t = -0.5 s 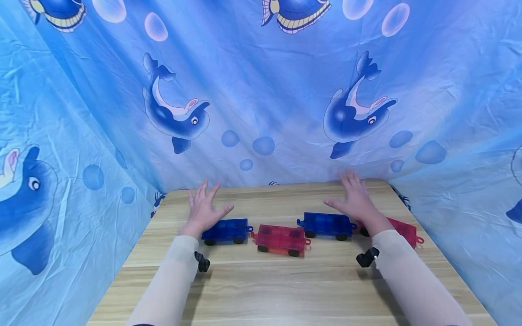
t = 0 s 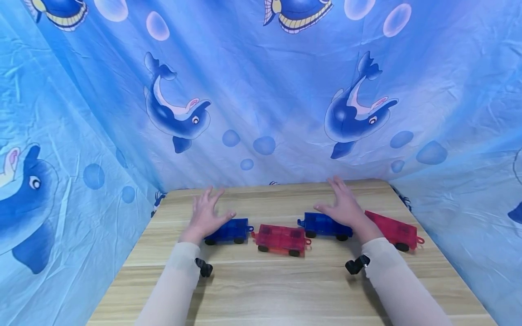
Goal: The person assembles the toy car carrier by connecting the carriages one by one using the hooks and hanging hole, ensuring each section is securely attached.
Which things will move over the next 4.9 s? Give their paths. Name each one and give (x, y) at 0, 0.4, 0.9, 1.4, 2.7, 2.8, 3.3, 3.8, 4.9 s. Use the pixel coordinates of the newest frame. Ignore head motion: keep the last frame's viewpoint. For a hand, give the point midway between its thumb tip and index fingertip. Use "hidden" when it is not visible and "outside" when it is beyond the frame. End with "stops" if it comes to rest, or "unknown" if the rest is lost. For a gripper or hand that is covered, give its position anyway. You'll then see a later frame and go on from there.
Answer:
blue toy carriage: (225, 231) (225, 231) (225, 231) (225, 231) (224, 230) (224, 230) (222, 230) (220, 226) (216, 224)
red toy carriage: (281, 239) (281, 239) (281, 239) (281, 239) (280, 239) (281, 239) (279, 239) (276, 237) (270, 230)
left hand: (224, 202) (226, 207) (228, 212) (231, 225) (228, 232) (228, 233) (226, 231) (223, 226) (217, 223)
right hand: (318, 192) (309, 197) (297, 203) (287, 215) (274, 243) (274, 242) (274, 242) (270, 240) (263, 232)

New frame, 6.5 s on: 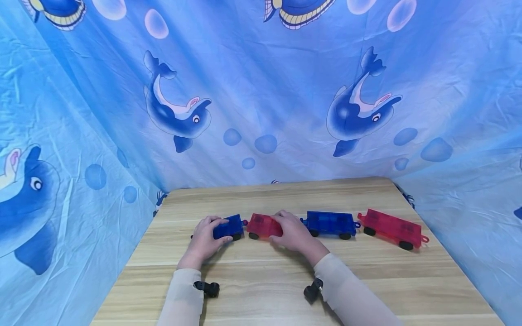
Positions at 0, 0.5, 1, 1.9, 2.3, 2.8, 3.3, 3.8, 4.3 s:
blue toy carriage: (220, 229) (220, 229) (218, 229) (210, 228) (208, 229) (204, 228) (201, 228) stops
red toy carriage: (271, 227) (271, 227) (270, 227) (260, 227) (257, 227) (254, 227) (250, 227) stops
blue toy carriage: (330, 224) (330, 224) (330, 224) (330, 224) (330, 224) (330, 223) (328, 223) (322, 224) (318, 224)
left hand: (224, 230) (223, 231) (221, 231) (214, 230) (210, 231) (207, 230) (203, 231) stops
right hand: (265, 229) (265, 229) (266, 229) (281, 222) (295, 217) (309, 217) (310, 221) (303, 222) (299, 222)

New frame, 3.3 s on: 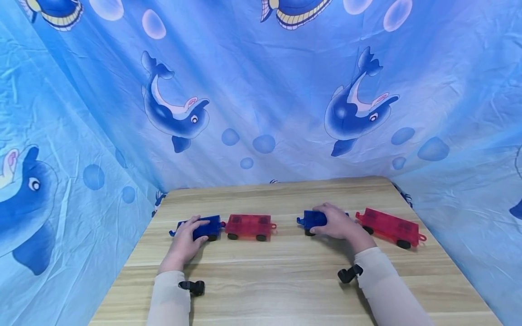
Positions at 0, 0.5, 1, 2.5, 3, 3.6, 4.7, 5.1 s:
blue toy carriage: (199, 228) (197, 229) (196, 229) (196, 229) (195, 229) (191, 230) (187, 231) (186, 232)
red toy carriage: (249, 226) (247, 227) (247, 227) (246, 226) (245, 227) (242, 225) (238, 222) (238, 222)
blue toy carriage: (326, 223) (320, 223) (316, 223) (314, 221) (313, 221) (307, 220) (297, 219) (293, 219)
left hand: (201, 230) (199, 231) (199, 228) (259, 227) (259, 228) (255, 223) (250, 221) (250, 220)
right hand: (308, 221) (301, 222) (297, 222) (294, 219) (294, 219) (288, 219) (278, 218) (275, 219)

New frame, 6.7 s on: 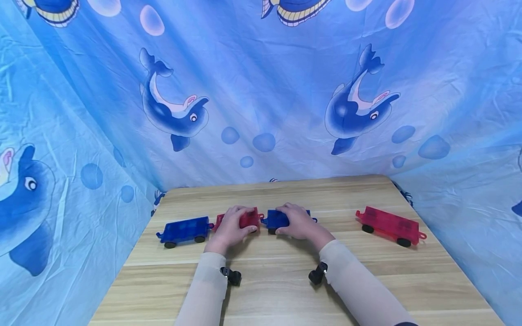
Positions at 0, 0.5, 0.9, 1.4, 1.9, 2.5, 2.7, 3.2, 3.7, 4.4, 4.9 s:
blue toy carriage: (289, 221) (289, 220) (289, 220) (288, 220) (287, 220) (283, 219) (283, 220) (280, 220) stops
left hand: (250, 219) (250, 221) (251, 223) (250, 224) (249, 224) (245, 223) (244, 223) (241, 223) stops
right hand: (271, 221) (271, 221) (271, 221) (273, 220) (282, 220) (309, 209) (320, 207) (342, 208) (363, 214) (370, 220) (370, 220)

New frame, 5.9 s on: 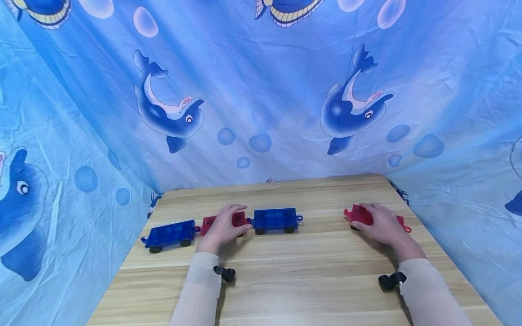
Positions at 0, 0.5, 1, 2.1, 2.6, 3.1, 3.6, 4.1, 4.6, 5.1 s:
red toy carriage: (376, 219) (367, 217) (356, 216) (338, 217) (333, 218) (327, 219) stops
left hand: (244, 218) (261, 218) (270, 219) (277, 220) stops
right hand: (354, 216) (347, 214) (335, 213) (317, 215) (312, 218) (306, 219) stops

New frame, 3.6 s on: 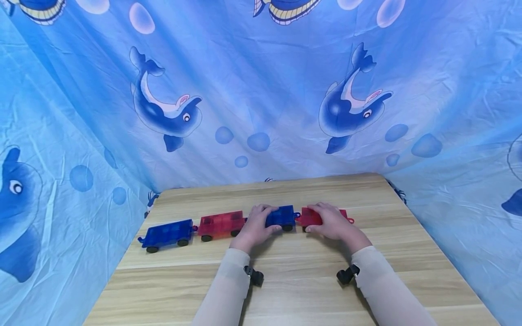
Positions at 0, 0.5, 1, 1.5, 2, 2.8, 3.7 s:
blue toy carriage: (168, 235) (168, 235) (168, 235) (165, 235) (172, 234) (185, 231) (200, 230)
red toy carriage: (221, 225) (221, 225) (221, 225) (219, 226) (225, 225) (238, 224) (252, 223)
blue toy carriage: (272, 217) (272, 218) (271, 219) (271, 221) (278, 221) (290, 221) (305, 221)
red toy carriage: (324, 218) (323, 218) (323, 219) (324, 220) (331, 221) (344, 220) (360, 221)
right hand: (303, 219) (303, 219) (303, 220) (304, 221) (310, 221) (324, 222) (340, 222)

